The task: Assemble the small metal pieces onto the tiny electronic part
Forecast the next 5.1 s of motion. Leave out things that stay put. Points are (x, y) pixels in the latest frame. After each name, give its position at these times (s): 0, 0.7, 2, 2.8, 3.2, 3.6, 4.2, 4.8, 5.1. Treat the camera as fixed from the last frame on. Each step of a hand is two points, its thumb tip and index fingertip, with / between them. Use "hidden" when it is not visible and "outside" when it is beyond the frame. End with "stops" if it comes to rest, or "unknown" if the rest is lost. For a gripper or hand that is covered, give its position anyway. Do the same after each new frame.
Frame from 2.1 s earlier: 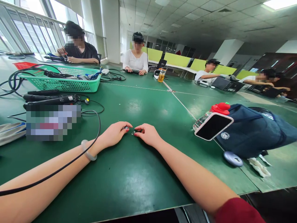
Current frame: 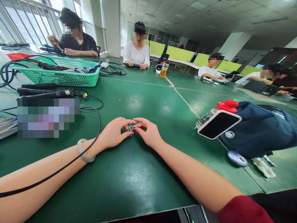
tiny electronic part: (131, 129) (127, 128) (129, 127) (129, 128) (129, 129) (126, 123) (128, 125) (130, 130) (128, 124)
left hand: (133, 133)/(136, 123) (131, 130)/(135, 124) (131, 132)/(131, 125) (132, 132)/(131, 125) (132, 134)/(132, 127) (129, 125)/(129, 121) (130, 129)/(131, 123) (132, 133)/(133, 128) (130, 127)/(131, 122)
right hand: (134, 128)/(133, 120) (134, 131)/(131, 120) (132, 129)/(134, 131) (132, 130)/(135, 132) (132, 131)/(135, 133) (131, 133)/(131, 132) (135, 129)/(134, 131) (135, 128)/(132, 129) (134, 130)/(130, 128)

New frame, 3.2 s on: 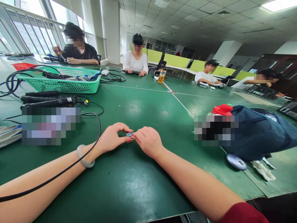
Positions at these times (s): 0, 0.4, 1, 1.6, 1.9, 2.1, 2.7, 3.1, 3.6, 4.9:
tiny electronic part: (129, 134) (126, 128) (128, 131) (130, 135) (128, 130) (128, 130) (129, 134) (129, 135) (127, 128) (129, 130)
left hand: (133, 139)/(132, 132) (129, 130)/(129, 126) (130, 134)/(131, 128) (132, 138)/(133, 133) (130, 132)/(131, 127) (130, 132)/(130, 127) (132, 137)/(133, 133) (133, 139)/(134, 134) (129, 130)/(130, 126) (131, 132)/(132, 129)
right hand: (132, 137)/(135, 138) (131, 138)/(131, 137) (135, 134)/(134, 136) (135, 133)/(132, 134) (133, 135)/(130, 133) (131, 137)/(130, 136) (132, 132)/(131, 134) (131, 134)/(130, 134) (128, 141)/(126, 138) (135, 132)/(135, 136)

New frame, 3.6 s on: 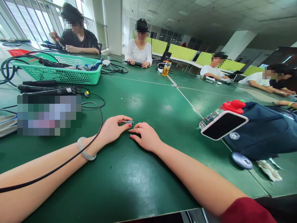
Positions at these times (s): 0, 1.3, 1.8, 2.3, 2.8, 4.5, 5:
tiny electronic part: (129, 122) (132, 124) (132, 126) (132, 129) (132, 126) hidden hidden
left hand: (132, 124)/(132, 120) (134, 127)/(134, 123) (134, 129)/(134, 125) (135, 132)/(135, 127) (135, 127)/(137, 124) unknown
right hand: (130, 136)/(129, 132) (137, 126)/(138, 130) (141, 126)/(140, 129) (137, 127)/(134, 129) (134, 128)/(134, 127) (136, 129)/(139, 128) (139, 126)/(140, 129)

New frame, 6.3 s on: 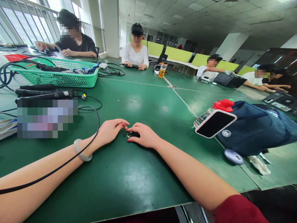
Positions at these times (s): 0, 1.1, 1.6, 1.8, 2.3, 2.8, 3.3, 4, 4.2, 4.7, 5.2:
left hand: (125, 124)/(128, 125) (131, 132)/(133, 126) (132, 133)/(133, 125) (131, 133)/(134, 121) (128, 131)/(132, 127) (127, 130)/(130, 127) (129, 133)/(131, 130) (126, 130)/(128, 127) (129, 133)/(130, 130) (126, 129)/(127, 126) (126, 129)/(127, 125)
right hand: (127, 141)/(125, 132) (132, 127)/(132, 119) (131, 127)/(131, 118) (132, 128)/(131, 119) (133, 132)/(131, 128) (134, 132)/(134, 134) (131, 131)/(129, 132) (130, 135)/(131, 137) (130, 131)/(130, 133) (128, 134)/(126, 134) (128, 133)/(125, 134)

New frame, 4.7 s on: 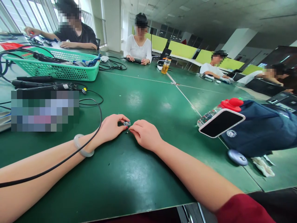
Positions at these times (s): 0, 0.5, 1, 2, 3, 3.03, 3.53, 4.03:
small metal piece: hidden hidden (130, 131) hidden (135, 129) (135, 129) (135, 125) hidden
right hand: (131, 131)/(128, 130) (130, 129)/(127, 130) (134, 125)/(131, 123) (129, 133)/(128, 133) (139, 127)/(137, 128) (138, 128)/(137, 128) (138, 125)/(137, 128) (133, 126)/(132, 126)

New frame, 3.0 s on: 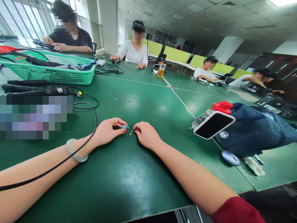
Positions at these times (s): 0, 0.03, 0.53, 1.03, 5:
right hand: (135, 131)/(133, 132) (134, 131)/(133, 131) (134, 129)/(133, 131) (129, 130)/(128, 129) (176, 143)/(175, 144)

